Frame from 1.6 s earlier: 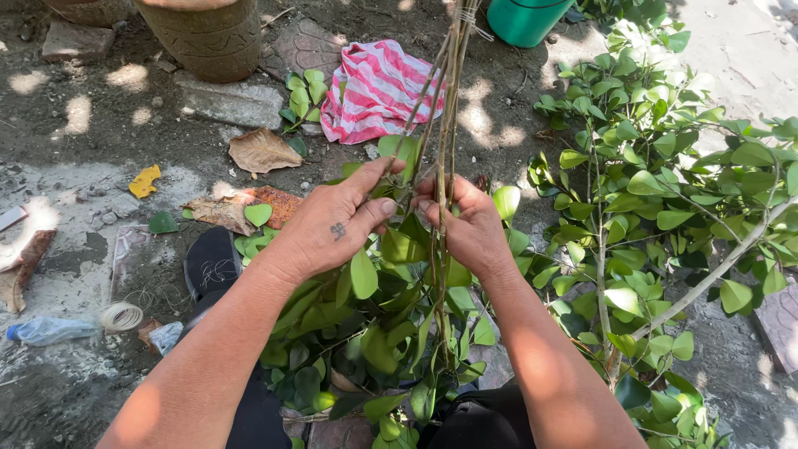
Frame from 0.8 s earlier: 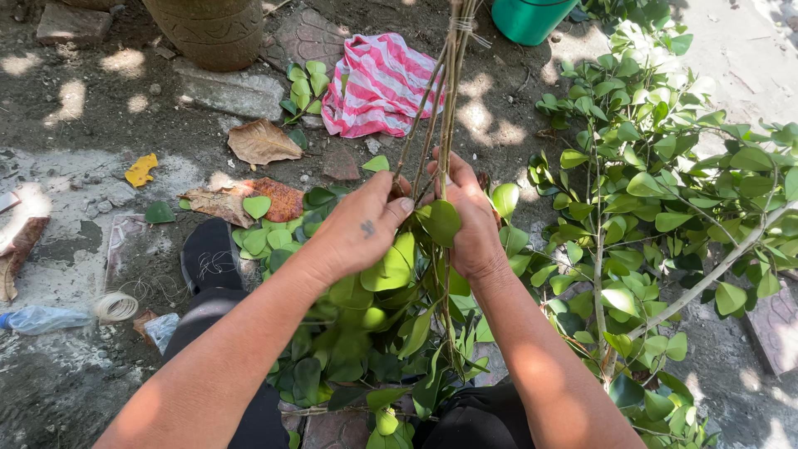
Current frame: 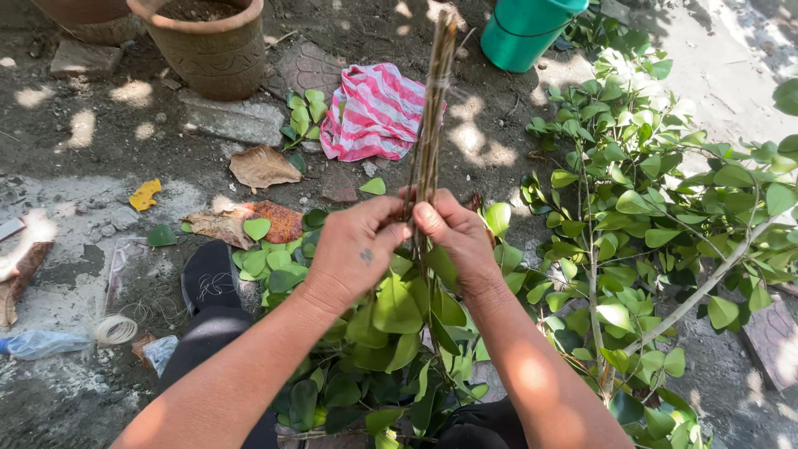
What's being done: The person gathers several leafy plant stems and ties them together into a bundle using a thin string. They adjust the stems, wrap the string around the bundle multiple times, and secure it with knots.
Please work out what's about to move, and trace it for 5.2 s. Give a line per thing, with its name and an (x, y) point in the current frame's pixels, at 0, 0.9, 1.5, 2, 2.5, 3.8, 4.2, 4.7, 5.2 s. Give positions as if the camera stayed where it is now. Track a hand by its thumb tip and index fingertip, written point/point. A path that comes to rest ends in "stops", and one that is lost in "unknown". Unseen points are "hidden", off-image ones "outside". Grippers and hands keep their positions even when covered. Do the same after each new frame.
bundle of leafy stems tied with string: (418, 256) (479, 242) (449, 212) (394, 214) (384, 238) (395, 250) (404, 272) (434, 243) (503, 192)
left hand: (407, 226)/(406, 205) (487, 323)/(433, 177) (394, 246)/(411, 216) (353, 218)/(355, 165) (402, 207)/(392, 173) (388, 199)/(375, 183) (399, 204)/(399, 178) (439, 142)/(426, 100) outside
right hand: (422, 207)/(408, 193) (479, 185)/(494, 170) (559, 76)/(568, 61) (423, 193)/(433, 159) (397, 215)/(401, 179) (400, 223)/(394, 193) (427, 230)/(410, 187) (500, 104)/(496, 93) outside

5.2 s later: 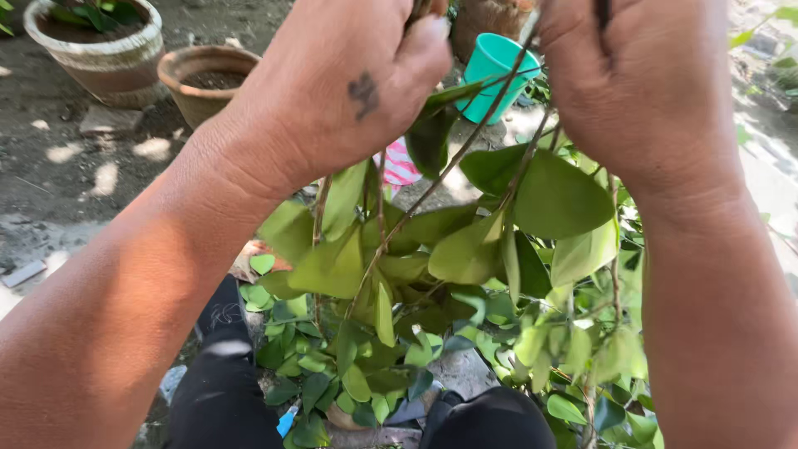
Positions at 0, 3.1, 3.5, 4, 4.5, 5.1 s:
bundle of leafy stems tied with string: (455, 206) (510, 180) (439, 203) (414, 268) (409, 269) (416, 278)
left hand: (439, 26)/(418, 34) outside (424, 139)/(416, 129) (399, 237)/(394, 217) (403, 213)/(403, 196) (427, 241)/(410, 199)
right hand: outside/(589, 29) outside (524, 97)/(501, 73) (448, 210)/(443, 198) (439, 222)/(443, 209) (438, 224)/(441, 209)

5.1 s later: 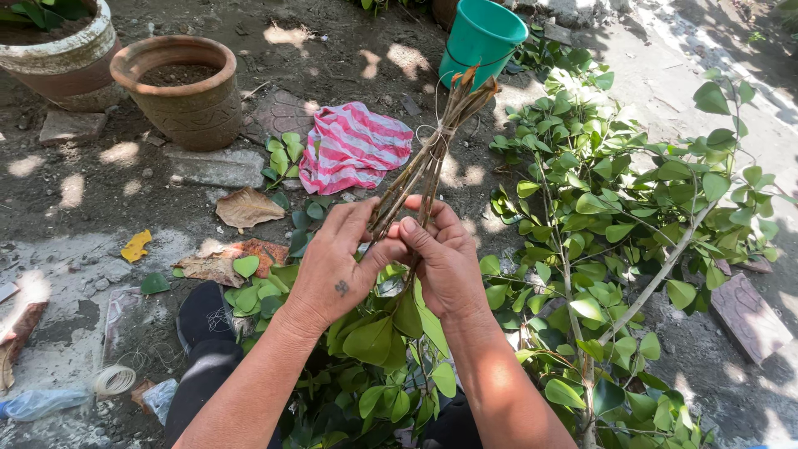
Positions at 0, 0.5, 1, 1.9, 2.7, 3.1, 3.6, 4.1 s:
bundle of leafy stems tied with string: (390, 287) (381, 287) (365, 279) (372, 287) (358, 286) (365, 282) (402, 282) (407, 267)
left hand: (397, 247)/(373, 198) (358, 239)/(367, 205) (353, 235)/(365, 221) (372, 259)/(374, 263) (361, 249)/(362, 235) (365, 243)/(369, 220) (381, 258)/(379, 250) (360, 237)/(361, 234)
right hand: (409, 222)/(411, 202) (386, 235)/(385, 217) (385, 240)/(375, 217) (397, 245)/(394, 235) (347, 276)/(371, 206) (381, 245)/(381, 204) (421, 220)/(428, 189) (424, 205)/(430, 190)

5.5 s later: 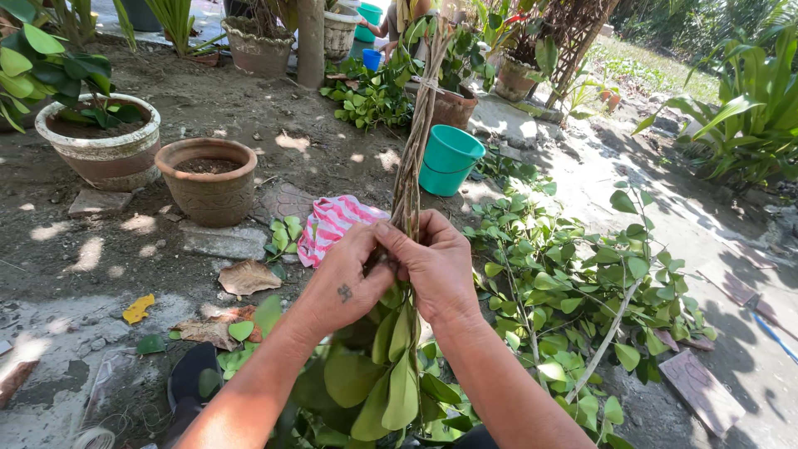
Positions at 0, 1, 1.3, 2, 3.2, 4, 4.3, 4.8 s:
bundle of leafy stems tied with string: (397, 293) (383, 289) (382, 302) (389, 309) (385, 336) (393, 337) stops
left hand: (387, 260)/(391, 237) (372, 269)/(387, 261) (389, 274)/(389, 261) (387, 293)/(404, 276) (380, 325)/(383, 297) (386, 338)/(380, 307) (387, 341)/(387, 321) (379, 346)/(377, 319)
right hand: (386, 225)/(399, 229) (426, 279)/(435, 261) (397, 291)/(401, 276) (403, 298)/(400, 283) (382, 344)/(391, 302) (403, 324)/(403, 303) (405, 328)/(399, 305) (418, 324)/(413, 305)

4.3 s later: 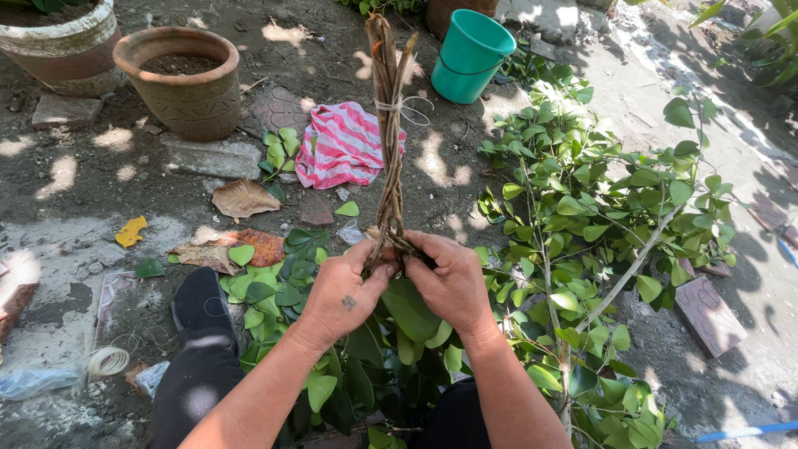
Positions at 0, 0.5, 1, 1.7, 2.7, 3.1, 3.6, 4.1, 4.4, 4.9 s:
bundle of leafy stems tied with string: (394, 268) (399, 264) (405, 249) (401, 235) (407, 237) (400, 241) (391, 253) (385, 263) stops
left hand: (390, 272)/(391, 250) (382, 276)/(381, 247) (387, 248)/(386, 218) (385, 235)/(364, 207) (382, 236)/(397, 213) (384, 223)/(376, 215) (382, 222)/(415, 208) (391, 234)/(403, 228) (397, 262)/(399, 237) (385, 254)/(389, 236)
right hand: (412, 258)/(406, 232) (426, 254)/(421, 232) (422, 237)/(420, 214) (410, 233)/(413, 211) (421, 229)/(422, 208) (405, 238)/(406, 217) (395, 253)/(390, 235) (386, 258)/(386, 240) (393, 263)/(393, 230) (391, 266)/(391, 221)

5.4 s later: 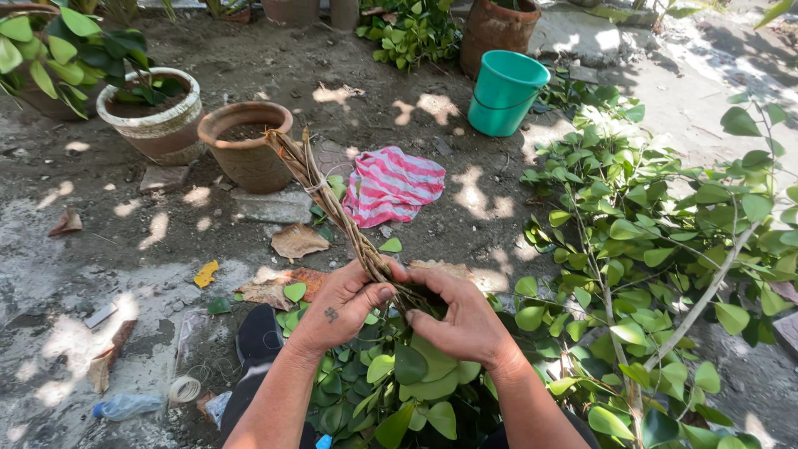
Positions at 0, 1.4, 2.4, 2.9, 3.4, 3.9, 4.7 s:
bundle of leafy stems tied with string: (409, 299) (403, 292) (398, 300) (394, 294) (381, 300) (391, 319) (378, 242)
left hand: (389, 290)/(397, 277) (393, 291)/(386, 270) (401, 309)/(402, 288) (401, 305)/(398, 283) (385, 345)/(384, 321) (376, 330)/(378, 310) (346, 277)/(337, 271)
right hand: (409, 314)/(399, 277) (420, 289)/(423, 268) (402, 309)/(392, 285) (391, 313)/(390, 268) (386, 317)/(386, 298) (402, 326)/(399, 317) (382, 365)/(380, 352)

